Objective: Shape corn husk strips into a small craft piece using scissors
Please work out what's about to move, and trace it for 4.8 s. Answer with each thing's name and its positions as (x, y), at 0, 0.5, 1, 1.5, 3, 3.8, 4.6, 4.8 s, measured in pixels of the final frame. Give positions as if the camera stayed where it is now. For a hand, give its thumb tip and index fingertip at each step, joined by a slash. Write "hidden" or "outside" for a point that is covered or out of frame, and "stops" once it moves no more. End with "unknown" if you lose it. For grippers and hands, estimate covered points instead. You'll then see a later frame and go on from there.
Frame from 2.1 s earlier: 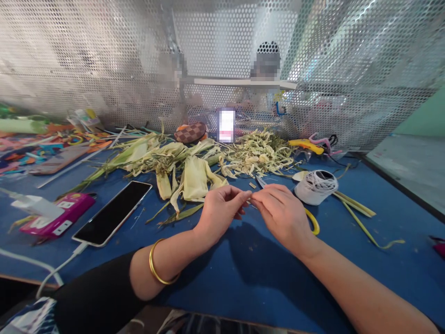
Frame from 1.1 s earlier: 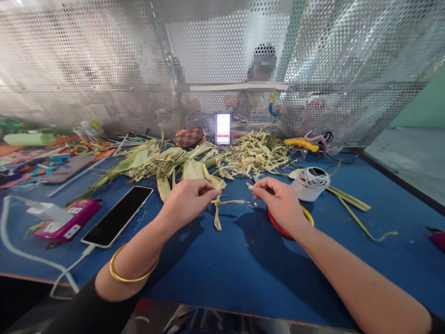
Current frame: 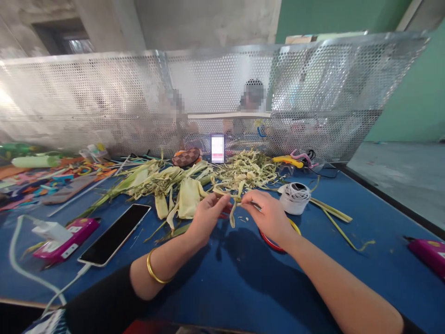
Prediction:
corn husk craft piece: (234, 203) (230, 210) (233, 213) (235, 213) (236, 213) (236, 214) (233, 217) (232, 217)
left hand: (231, 194)/(232, 198) (234, 208)/(234, 205) (235, 211)/(237, 208) (238, 212)/(240, 211) (237, 216)/(239, 218) (241, 215)/(235, 216) (242, 219)/(235, 216) (238, 217)/(233, 215)
right hand: (243, 203)/(243, 208) (246, 199)/(246, 203) (237, 210)/(237, 216) (238, 211)/(240, 216) (236, 213)/(241, 216) (238, 209)/(240, 211) (236, 214)/(241, 212) (238, 214)/(236, 211)

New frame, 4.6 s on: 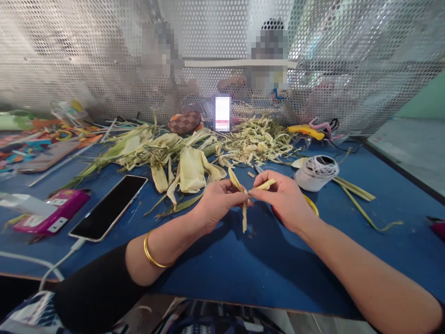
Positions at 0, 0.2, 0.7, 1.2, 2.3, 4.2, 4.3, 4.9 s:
corn husk craft piece: (246, 194) (245, 193) (247, 193) (244, 195) (242, 197) (236, 188) stops
scissors with red and yellow handles: (287, 199) (287, 199) (287, 199) (287, 199) (287, 199) (283, 197) (283, 196) (296, 219)
left hand: (259, 197)/(248, 192) (253, 195)/(247, 192) (254, 194)/(252, 197) (252, 193)/(250, 199) (252, 196)/(250, 200) (240, 185)/(238, 196) stops
right hand: (250, 191)/(255, 188) (252, 190)/(250, 187) (254, 189)/(251, 195) (256, 188)/(247, 189) (253, 193)/(250, 198) (294, 205)/(299, 202) (297, 209)/(300, 209) (329, 236)/(315, 231)

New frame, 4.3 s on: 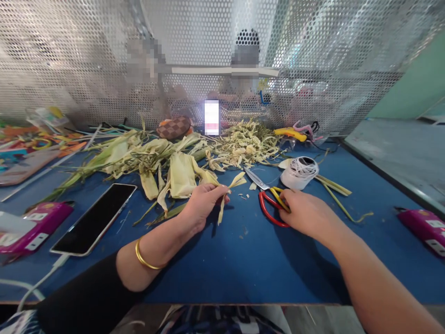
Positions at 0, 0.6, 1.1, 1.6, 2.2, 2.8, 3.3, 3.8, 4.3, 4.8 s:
corn husk craft piece: (227, 190) (226, 189) (222, 188) (217, 184) (218, 184) (221, 188) (222, 187) (223, 189) (231, 204) (227, 194)
scissors with red and yellow handles: (271, 197) (284, 218) (288, 218) stops
spool of white thread: (300, 173) (300, 173) (300, 173) (300, 173) (300, 173) (300, 173) (300, 173) (300, 173) (300, 173) (287, 172)
left hand: (230, 188)/(228, 199) (229, 187)/(227, 197) (225, 187)/(222, 194) (221, 183)/(220, 189) (220, 183)/(220, 187) (223, 186)/(224, 191) (225, 187)/(225, 192) (226, 187)/(225, 191) (235, 204)/(236, 208) (228, 194)/(229, 197)
right hand: (285, 208)/(287, 208) (314, 231)/(301, 228) (263, 185)/(249, 185) (254, 181)/(237, 180) (260, 183)/(259, 180) (254, 188)/(253, 190) (276, 179)/(271, 180) (269, 184)/(262, 186) (227, 236)/(226, 236) (281, 163)/(302, 158)

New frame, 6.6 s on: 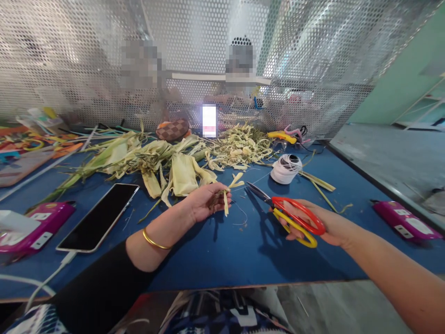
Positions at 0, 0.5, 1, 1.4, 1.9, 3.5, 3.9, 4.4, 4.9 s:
corn husk craft piece: (227, 189) (228, 190) (230, 188) (230, 189) (230, 191) (235, 197) (250, 209) (237, 190) (234, 189)
scissors with red and yellow handles: (282, 208) (283, 207) (294, 197) stops
left hand: (227, 190)/(229, 191) (227, 191)/(229, 192) (230, 188)/(233, 191) (231, 188)/(233, 192) (232, 190)/(232, 194) (240, 205)/(238, 210) (258, 214)/(245, 202) (243, 190)/(242, 190) (239, 189)/(237, 189)
right hand: (281, 205)/(275, 214) (277, 209)/(278, 210) (241, 193)/(236, 188) (245, 187)/(250, 194) (256, 181)/(256, 188) (245, 201)/(243, 212) (244, 187)/(245, 191) (242, 196)/(246, 203) (249, 187)/(246, 196)

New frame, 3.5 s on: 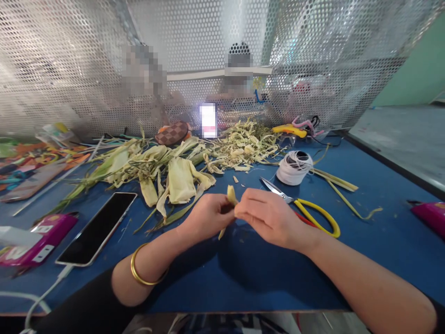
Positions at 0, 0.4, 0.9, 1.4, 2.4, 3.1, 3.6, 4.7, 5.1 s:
corn husk craft piece: (231, 206) (248, 221) (234, 197) (229, 197) (246, 219) (227, 203) (246, 222) (244, 228) (232, 195)
left hand: (238, 214)/(236, 219) (256, 228)/(241, 212) (238, 198)/(238, 198) (236, 196)/(235, 196) (254, 224)/(246, 215) (234, 206)/(234, 201) (254, 227)/(245, 219) (252, 236)/(248, 231) (237, 195)/(234, 194)
right hand: (240, 212)/(240, 224) (241, 194)/(243, 198) (242, 202)/(246, 211) (245, 195)/(242, 205) (244, 194)/(250, 200) (237, 214)/(238, 224) (243, 196)/(246, 205) (244, 202)/(245, 211) (239, 207)/(243, 215)

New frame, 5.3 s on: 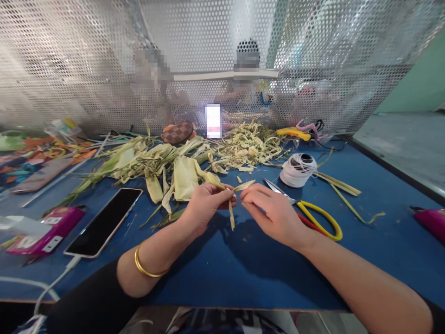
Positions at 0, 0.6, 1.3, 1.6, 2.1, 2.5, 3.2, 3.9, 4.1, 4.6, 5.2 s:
corn husk craft piece: (232, 193) (241, 215) (238, 197) (237, 196) (236, 196) (235, 196) (235, 195) (238, 203) (238, 207) (233, 209) (233, 210)
left hand: (237, 191)/(233, 191) (249, 222)/(246, 215) (244, 198)/(241, 196) (240, 196)/(238, 195) (236, 196)/(240, 195) (236, 196)/(239, 195) (234, 196)/(235, 192) (245, 203)/(241, 203) (246, 208)/(243, 208) (246, 211)/(243, 211) (245, 210)/(242, 217)
right hand: (245, 204)/(243, 210) (248, 202)/(247, 211) (243, 207)/(245, 211) (248, 193)/(257, 202) (245, 209)/(251, 218) (245, 198)/(245, 203) (249, 196)/(261, 204) (253, 187)/(258, 192) (252, 190)/(261, 198) (242, 207)/(246, 213) (247, 206)/(249, 216)

